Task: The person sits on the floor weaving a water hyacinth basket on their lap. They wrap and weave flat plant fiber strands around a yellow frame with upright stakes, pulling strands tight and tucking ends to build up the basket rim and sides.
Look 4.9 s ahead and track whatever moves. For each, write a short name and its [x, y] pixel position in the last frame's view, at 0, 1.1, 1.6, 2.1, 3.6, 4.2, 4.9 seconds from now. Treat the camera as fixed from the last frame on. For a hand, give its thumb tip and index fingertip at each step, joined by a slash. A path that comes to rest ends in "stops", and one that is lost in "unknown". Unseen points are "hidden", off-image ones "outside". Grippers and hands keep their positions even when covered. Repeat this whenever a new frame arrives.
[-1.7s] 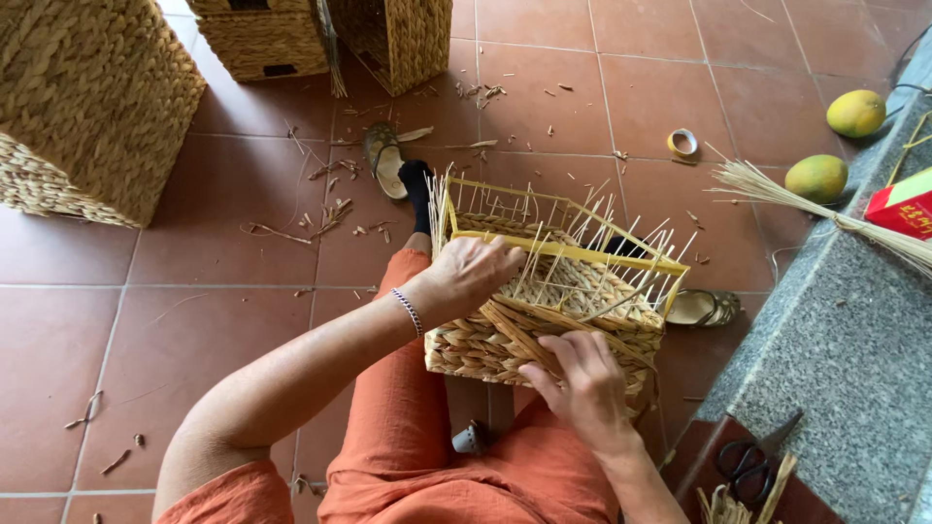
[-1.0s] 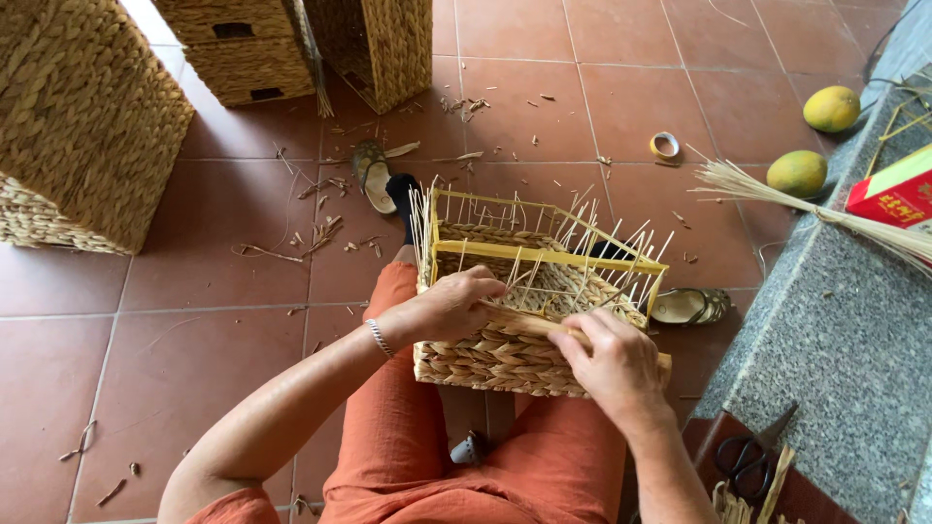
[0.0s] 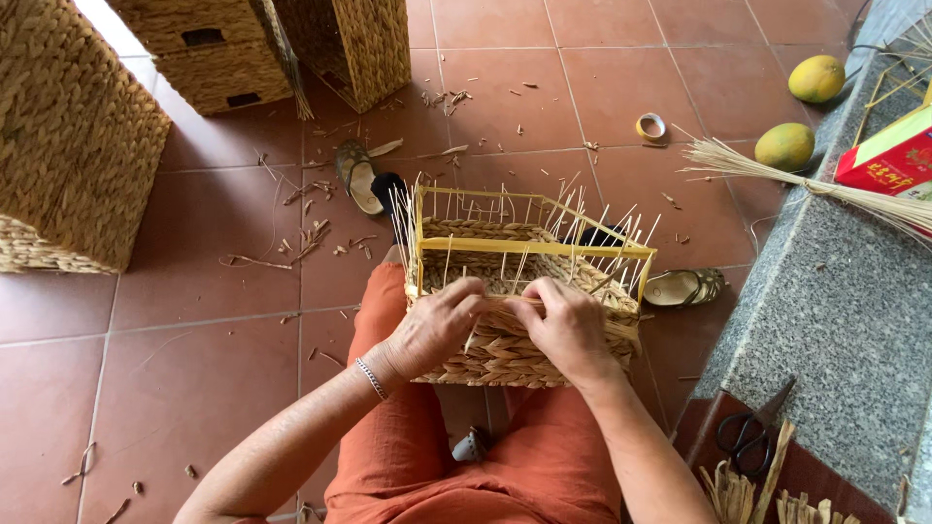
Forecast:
woven basket with yellow frame: [521, 288] [522, 292] [523, 290] [522, 289] [515, 291] [455, 280] [415, 262]
flat water hyacinth weaving strand: [510, 303] [560, 321] [567, 319] [548, 319] [533, 337] [490, 370] [431, 353]
left hand: [474, 319]/[486, 303] [482, 287]/[472, 269] [485, 300]/[489, 294] [492, 323]/[519, 293] [508, 290]/[507, 276] [444, 297]/[446, 287] [363, 261]/[357, 257]
right hand: [510, 302]/[529, 298] [547, 363]/[561, 346] [525, 362]/[524, 351] [547, 326]/[552, 312] [551, 314]/[562, 314] [531, 433]/[554, 434] outside

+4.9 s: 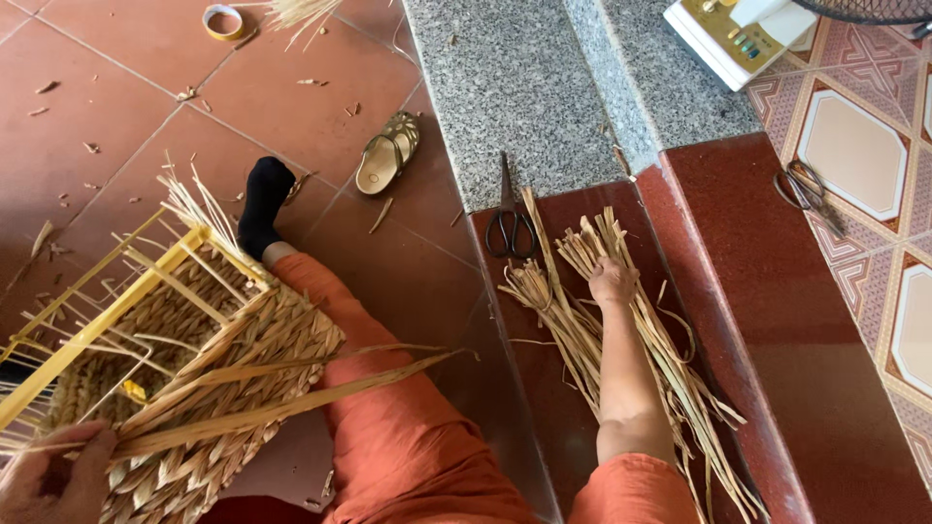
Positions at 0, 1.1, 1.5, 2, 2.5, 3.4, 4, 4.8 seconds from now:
woven basket with yellow frame: [167, 371] [232, 335] [242, 327] [250, 319] [245, 322] [246, 324] [237, 331] [252, 329]
long water hyacinth strand: [641, 313] [387, 275] [372, 263] [370, 325] [435, 286] [220, 324] [389, 348] [203, 324]
left hand: [108, 435]/[98, 440] [246, 395]/[238, 380] [245, 366]/[238, 360] [234, 337]/[210, 326] [242, 349]/[230, 349] [215, 330]/[226, 296] [265, 314]/[284, 311] [116, 278]/[114, 301]
right hand: [595, 261]/[597, 252] [250, 360]/[257, 351] [255, 343]/[262, 330] [431, 316]/[425, 302] [415, 275]/[413, 271] [290, 351]/[269, 344] [301, 371]/[286, 362] [299, 389]/[277, 372]

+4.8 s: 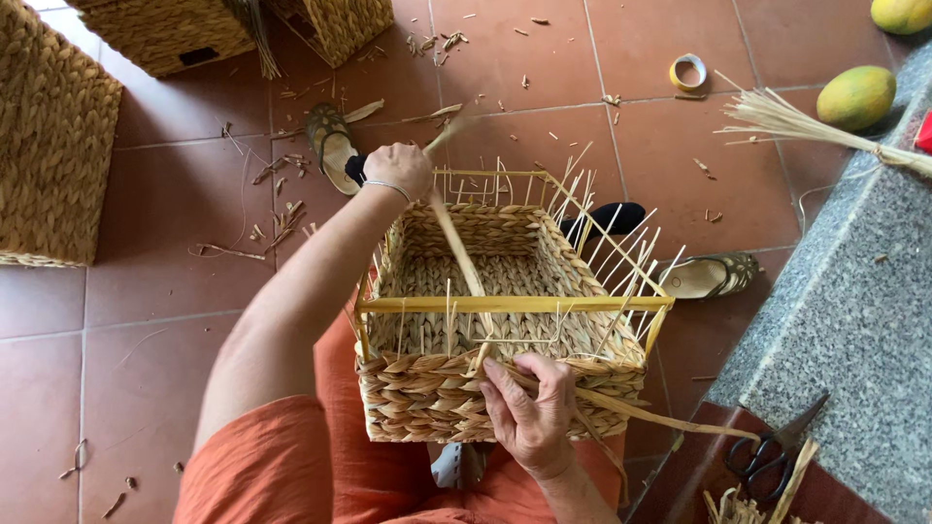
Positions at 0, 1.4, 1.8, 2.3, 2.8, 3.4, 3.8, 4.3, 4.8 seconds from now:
woven basket with yellow frame: [502, 313] [484, 314] [489, 314] [483, 301] [476, 291] [478, 289] [476, 279] [474, 293] [473, 295]
long water hyacinth strand: [459, 255] [590, 286] [604, 298] [576, 302] [601, 314] [699, 344] [714, 366] [641, 353] [590, 315]
left hand: [436, 162]/[417, 170] [527, 337]/[538, 337] [519, 261]/[531, 269] [455, 343]/[473, 308] [463, 312]/[477, 290] [469, 306]/[478, 288] [507, 279]/[499, 292] [487, 316]/[511, 295] [505, 331]/[516, 296]
right hand: [480, 383]/[489, 363] [553, 361]/[561, 343] [569, 362]/[573, 345] [549, 308]/[572, 305] [558, 359]/[577, 354] [768, 383]/[806, 407] [564, 357]/[580, 343] [549, 351]/[552, 331] [546, 320]/[547, 312]

